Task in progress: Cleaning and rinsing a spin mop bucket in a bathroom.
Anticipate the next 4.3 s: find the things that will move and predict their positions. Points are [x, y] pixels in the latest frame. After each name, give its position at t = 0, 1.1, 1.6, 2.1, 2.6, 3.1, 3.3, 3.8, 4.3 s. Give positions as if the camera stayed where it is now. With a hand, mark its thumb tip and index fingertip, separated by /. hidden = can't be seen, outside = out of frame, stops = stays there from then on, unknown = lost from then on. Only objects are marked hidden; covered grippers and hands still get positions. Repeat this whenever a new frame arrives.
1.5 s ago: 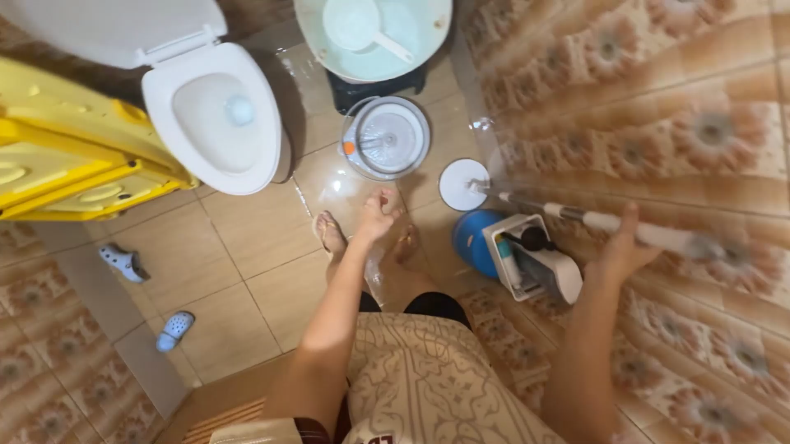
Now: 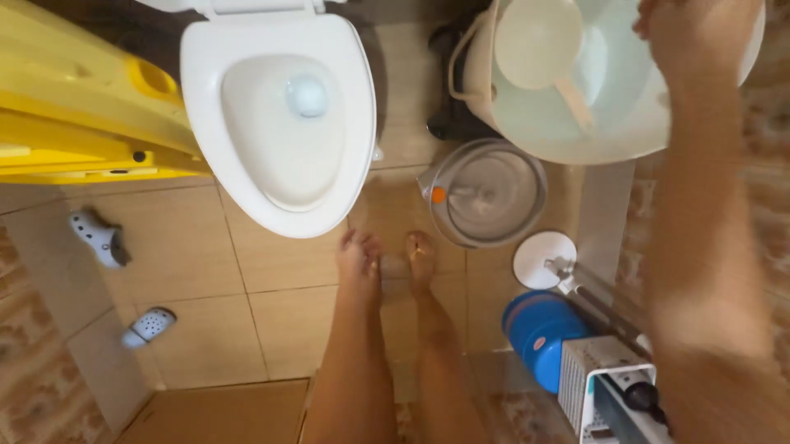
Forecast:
white toilet seat: [280, 123] outside outside outside stops
grey spin mop bucket with orange plug: [486, 194] [486, 194] [486, 194] [486, 194] [486, 194] [483, 188] [461, 216] [363, 315] [292, 295]

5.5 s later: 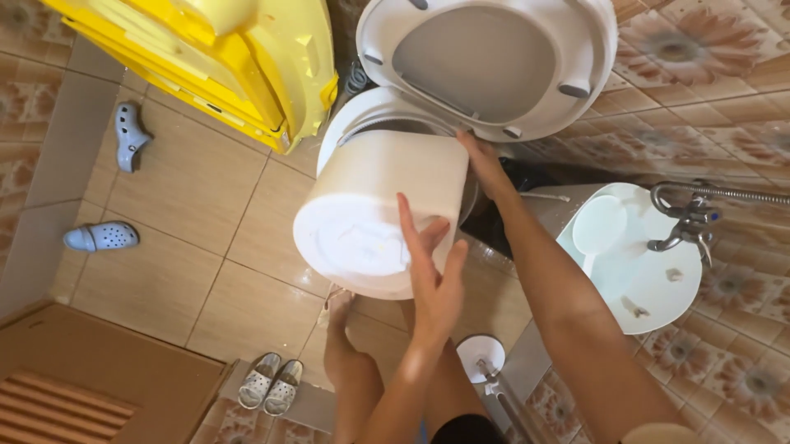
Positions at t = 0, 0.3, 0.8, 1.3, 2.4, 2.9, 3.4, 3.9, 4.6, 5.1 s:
grey spin mop bucket with orange plug: [385, 210] [409, 184] [286, 263] [409, 227] [431, 223] [402, 271] [385, 277] [421, 268] [437, 267] [406, 280]
white plastic water dipper: [599, 228] [599, 228] [599, 228] [599, 228] [586, 235] [537, 293] [462, 247] [611, 289] [592, 299] [486, 270]
left hand: [460, 244]/[396, 200] [456, 246]/[394, 208] [312, 296]/[296, 285] [338, 253]/[316, 236] [367, 281]/[336, 263] [387, 266]/[364, 245] [394, 264]/[378, 246] [412, 270]/[381, 244] stops
right hand: [463, 131]/[452, 145] [475, 133]/[467, 148] [342, 296]/[360, 275] [355, 282]/[356, 259] [565, 252]/[570, 260] [539, 334]/[540, 343] [452, 302]/[461, 295] [555, 309]/[576, 304] [574, 325]/[568, 329] [473, 313]/[478, 306]

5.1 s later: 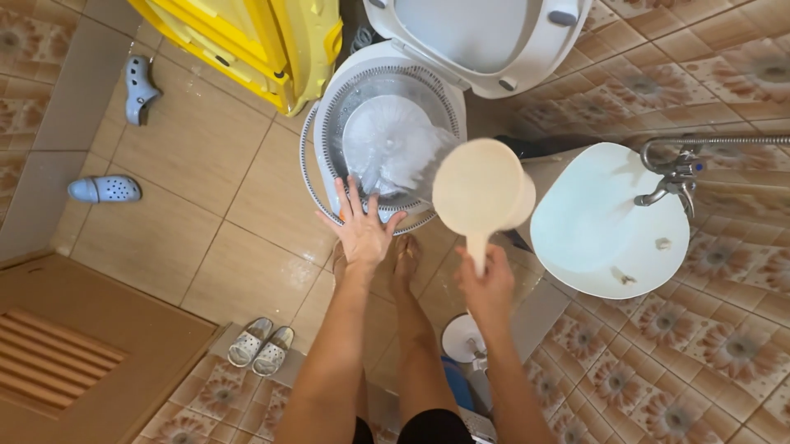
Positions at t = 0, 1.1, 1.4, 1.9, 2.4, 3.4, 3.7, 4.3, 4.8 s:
grey spin mop bucket with orange plug: [388, 141] [388, 141] [382, 136] [382, 143] [376, 146] [388, 144] [383, 161] [373, 213] [391, 143]
white plastic water dipper: [481, 191] [617, 250] [559, 210] [543, 215] [411, 114] [586, 192] stops
left hand: [404, 213]/[375, 191] [402, 213]/[373, 195] [398, 212]/[368, 193] [399, 216]/[357, 175] [379, 214]/[330, 176] [348, 238]/[364, 194] [374, 249]/[373, 195] [385, 183]/[368, 177] [422, 78]/[392, 61]
right hand: [466, 256]/[472, 249] [562, 271]/[590, 272] [551, 226]/[545, 237] [539, 265]/[535, 271] [427, 180]/[440, 173] [456, 251]/[482, 209] [383, 243]/[392, 192] [396, 193]/[406, 182] [418, 98]/[435, 111]

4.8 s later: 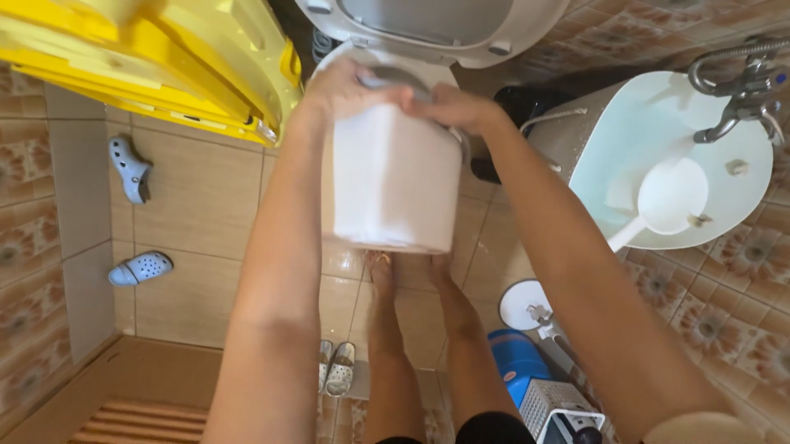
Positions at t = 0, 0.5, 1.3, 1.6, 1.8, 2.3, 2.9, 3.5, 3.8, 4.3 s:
grey spin mop bucket with orange plug: [393, 166] [390, 184] [394, 144] [379, 152] [372, 170] [391, 146] stops
white plastic water dipper: [669, 199] [669, 199] [669, 199] [632, 212] [651, 202] [663, 201] [663, 188] [677, 181] [666, 188] [646, 201]
left hand: [405, 105]/[365, 84] [403, 150]/[383, 103] [397, 258]/[386, 208] [389, 256]/[384, 217] [387, 256]/[388, 230] [490, 252]/[499, 192] [598, 186]/[594, 164] [684, 142]/[740, 105] [719, 148]/[789, 136] [578, 241]/[606, 209]
right hand: [407, 117]/[429, 115] [425, 174]/[422, 147] [469, 242]/[477, 212] [598, 228]/[593, 235] [633, 188]/[598, 199] [618, 154]/[658, 160] [600, 228]/[594, 222] [641, 217]/[662, 215] [616, 207]/[620, 219] [613, 229]/[604, 230]

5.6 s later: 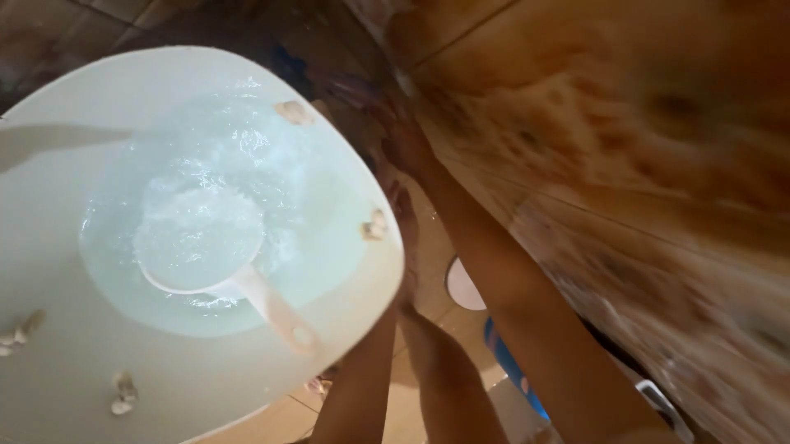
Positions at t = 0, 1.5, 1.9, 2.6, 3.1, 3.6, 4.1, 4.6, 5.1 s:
large beige water bucket with rope handles: [191, 241] [220, 202] [194, 211] [196, 193] [196, 193] [241, 89] [245, 122] [434, 73] [443, 69]
black plastic stool: hidden [336, 99] [316, 101] [350, 101] [350, 101] outside [374, 60] [354, 112] [336, 158]
pink spray bottle with blue trigger: [339, 86] [439, 84] [439, 84] [504, 124] [383, 249] [282, 276] [302, 274] [324, 272] [349, 269]
left hand: [372, 166]/[351, 132] [378, 204]/[368, 179] [385, 204]/[379, 179] [441, 194]/[441, 177] [394, 223]/[383, 215] [296, 246]/[281, 234] [307, 257]/[304, 245] [374, 198]/[360, 179] [350, 289]/[346, 266]
right hand: [384, 136]/[369, 106] [367, 116]/[357, 111] [348, 139]/[348, 115] [395, 218]/[388, 200] [404, 237]/[396, 232] [391, 181]/[385, 182] [413, 194]/[408, 191] [414, 211]/[411, 201] [287, 299]/[267, 271]

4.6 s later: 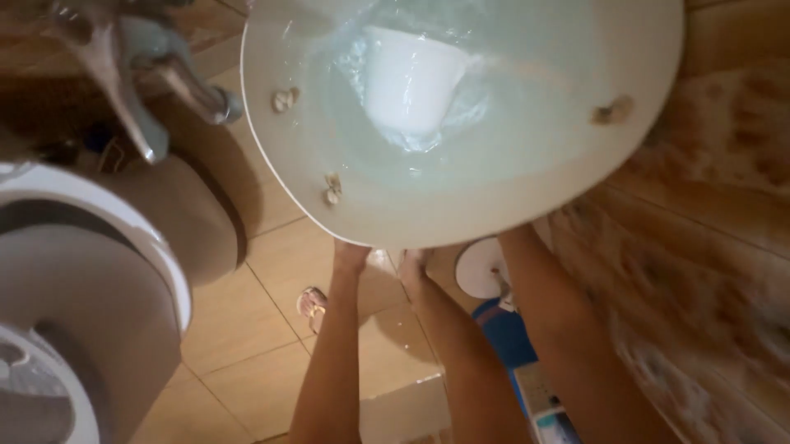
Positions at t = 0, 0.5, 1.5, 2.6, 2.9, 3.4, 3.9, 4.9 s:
large beige water bucket with rope handles: [457, 105] [494, 113] stops
black plastic stool: [369, 130] [343, 173] stops
pink spray bottle with blue trigger: [320, 292] [351, 292] [256, 376] outside outside outside outside outside
left hand: [376, 217]/[363, 196] [359, 315]/[356, 291] outside outside outside outside outside outside
right hand: [412, 234]/[408, 223] [308, 331]/[288, 298] outside outside outside outside outside outside

